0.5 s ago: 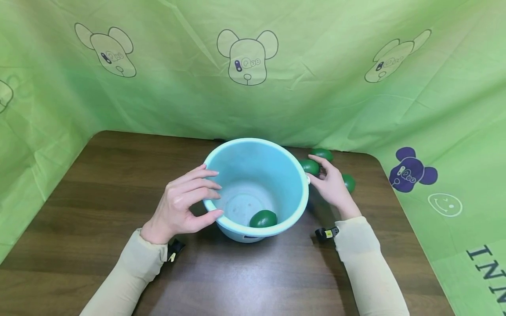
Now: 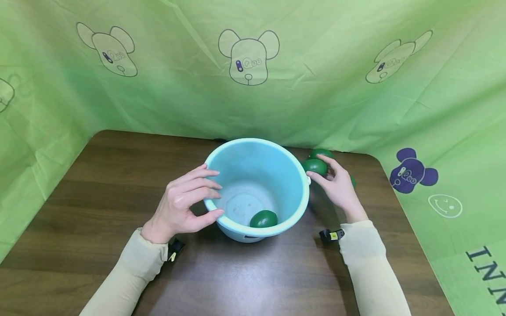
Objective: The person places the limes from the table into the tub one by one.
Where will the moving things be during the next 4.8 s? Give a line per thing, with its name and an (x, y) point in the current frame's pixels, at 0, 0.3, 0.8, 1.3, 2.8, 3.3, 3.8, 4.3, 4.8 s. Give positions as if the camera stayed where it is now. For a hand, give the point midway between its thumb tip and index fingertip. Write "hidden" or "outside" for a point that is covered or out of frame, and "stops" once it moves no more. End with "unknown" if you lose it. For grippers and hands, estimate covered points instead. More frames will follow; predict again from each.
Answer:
green lime: (315, 167) (318, 166) (320, 163) (322, 161) (325, 156) (326, 155) (327, 153) (327, 151) (325, 150)
right hand: (327, 163) (330, 162) (333, 160) (336, 157) (338, 152) (339, 150) (340, 149) stops

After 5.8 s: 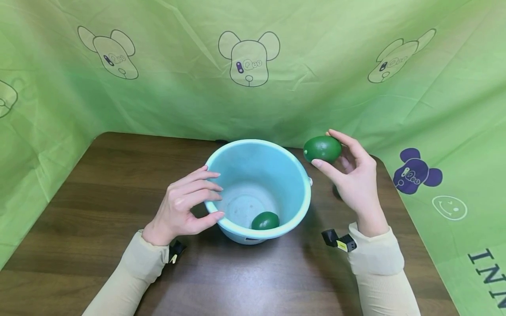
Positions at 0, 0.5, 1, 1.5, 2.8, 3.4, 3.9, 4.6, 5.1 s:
green lime: (322, 149) (320, 150) (316, 153) (311, 154) (299, 161) (293, 167) (287, 171) (282, 178) (276, 184)
right hand: (336, 147) (334, 149) (329, 152) (325, 154) (313, 163) (306, 169) (301, 173) (296, 180) (290, 185)

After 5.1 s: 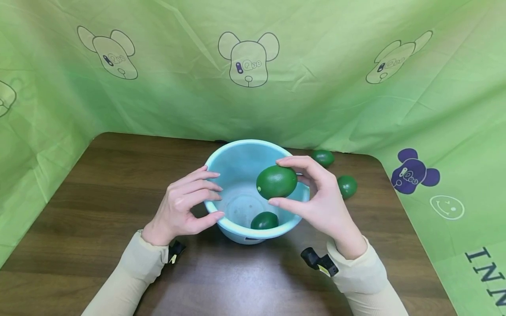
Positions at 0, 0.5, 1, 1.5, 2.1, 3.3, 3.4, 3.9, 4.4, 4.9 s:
green lime: (277, 183) (270, 187) (264, 190) (263, 190) (261, 192) (255, 198) stops
right hand: (290, 185) (283, 189) (277, 191) (275, 192) (273, 194) (269, 196) (269, 195) (270, 193) (276, 188) (285, 180)

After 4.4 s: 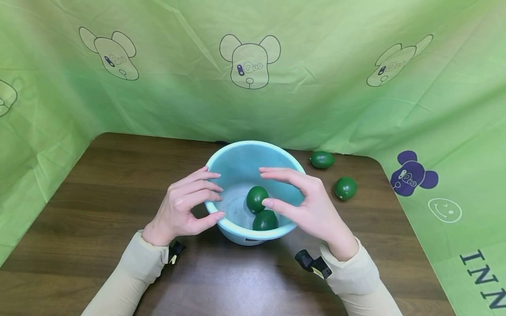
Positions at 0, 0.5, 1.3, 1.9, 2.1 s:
right hand: (277, 191) (286, 183) (311, 166) (327, 160) unknown

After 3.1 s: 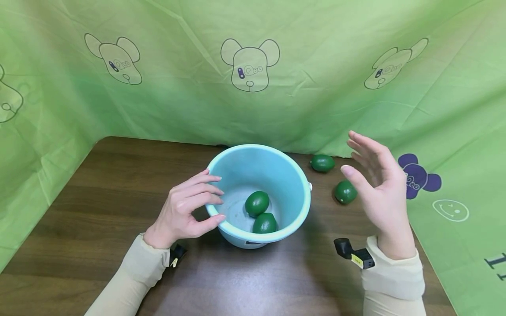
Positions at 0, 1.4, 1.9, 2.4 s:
right hand: (364, 152) (376, 149) (378, 151) (378, 153)

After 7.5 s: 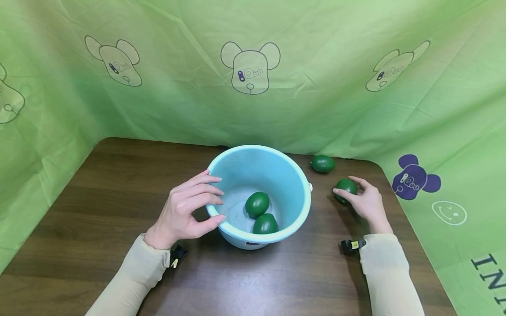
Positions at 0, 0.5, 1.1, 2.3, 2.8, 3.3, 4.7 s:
green lime: (345, 190) (348, 187) (349, 183) (347, 174) (346, 170) (345, 167) (342, 156)
right hand: (357, 181) (359, 179) (360, 174) (357, 167) (357, 162) (356, 159) (351, 150)

